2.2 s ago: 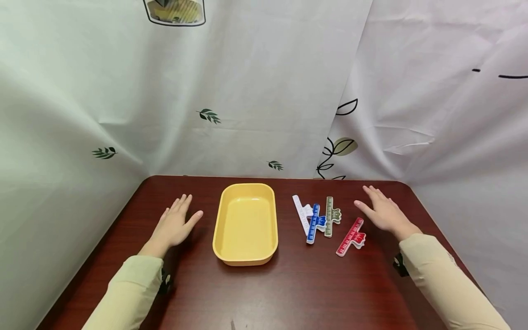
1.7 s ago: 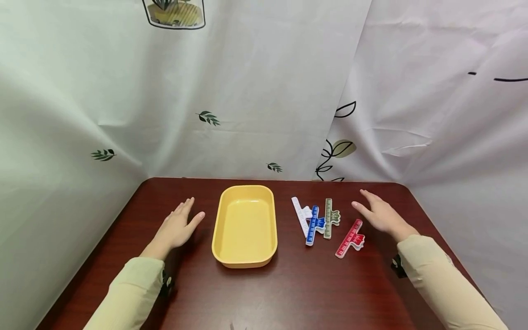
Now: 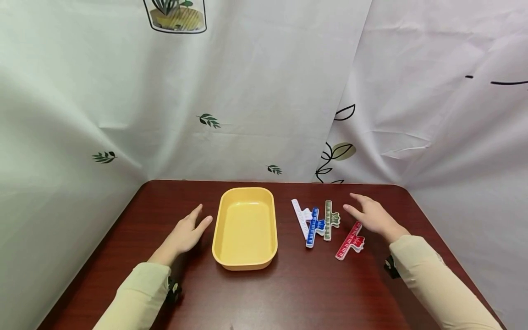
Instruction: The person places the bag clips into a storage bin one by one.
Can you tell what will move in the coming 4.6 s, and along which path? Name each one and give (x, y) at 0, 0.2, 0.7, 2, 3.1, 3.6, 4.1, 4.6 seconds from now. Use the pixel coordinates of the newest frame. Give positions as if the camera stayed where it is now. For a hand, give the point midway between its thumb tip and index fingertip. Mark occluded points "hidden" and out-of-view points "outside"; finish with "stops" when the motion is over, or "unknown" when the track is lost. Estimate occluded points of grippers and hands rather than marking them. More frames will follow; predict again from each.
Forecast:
left hand: (199, 211) (200, 211) (202, 212) (207, 213) (211, 217) stops

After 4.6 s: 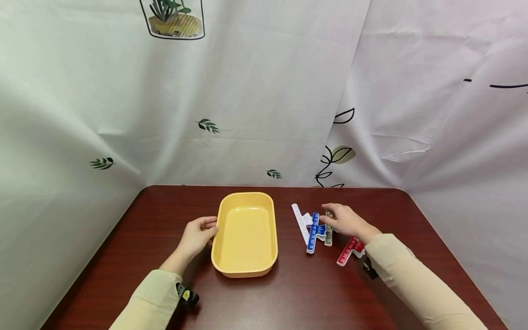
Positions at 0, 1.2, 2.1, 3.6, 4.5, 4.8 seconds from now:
right hand: (320, 213) (311, 219) (304, 222) (304, 227) (299, 222) (301, 221)

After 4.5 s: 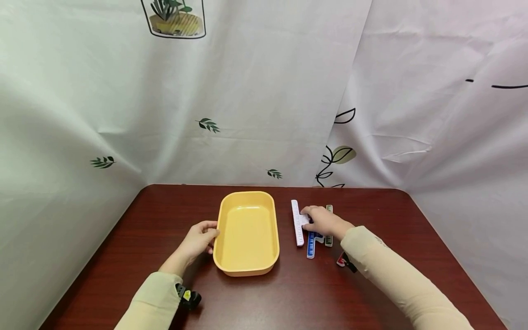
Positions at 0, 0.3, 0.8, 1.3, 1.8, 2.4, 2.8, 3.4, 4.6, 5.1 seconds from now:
white bag clip: (299, 222) (300, 221) (301, 220) (301, 221) (300, 220) (301, 219) (300, 217) (297, 215) (292, 213) (289, 211)
right hand: (300, 222) (301, 221) (303, 221) (302, 222) (302, 221) (302, 219) (302, 218) (298, 216) (293, 215) (290, 213)

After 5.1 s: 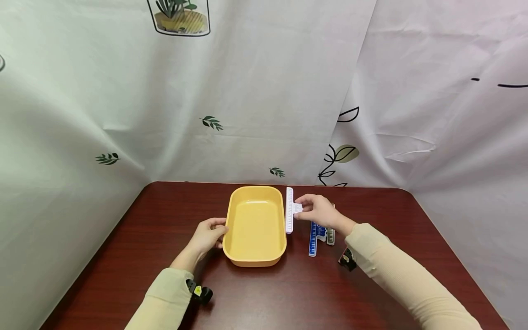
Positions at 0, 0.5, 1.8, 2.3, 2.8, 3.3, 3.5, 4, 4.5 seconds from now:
white bag clip: (291, 209) (289, 208) (281, 211) (277, 211) (273, 213) (270, 214) (268, 215) (263, 216) (260, 218)
right hand: (292, 211) (289, 210) (282, 213) (278, 214) (273, 215) (270, 216) (269, 217) (264, 219) (261, 221)

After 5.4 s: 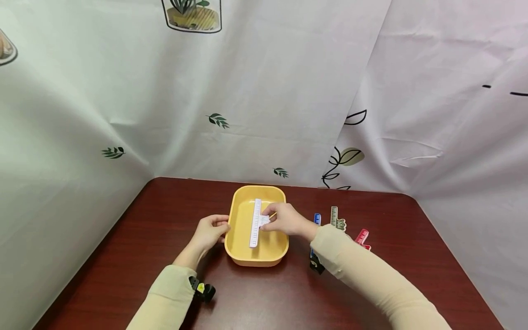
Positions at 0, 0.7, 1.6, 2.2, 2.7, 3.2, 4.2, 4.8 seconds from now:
white bag clip: (257, 222) (253, 224) (250, 226) (250, 225) (246, 226) (244, 225) (240, 225) (238, 226)
right hand: (258, 225) (254, 227) (251, 229) (250, 228) (245, 228) (242, 227) stops

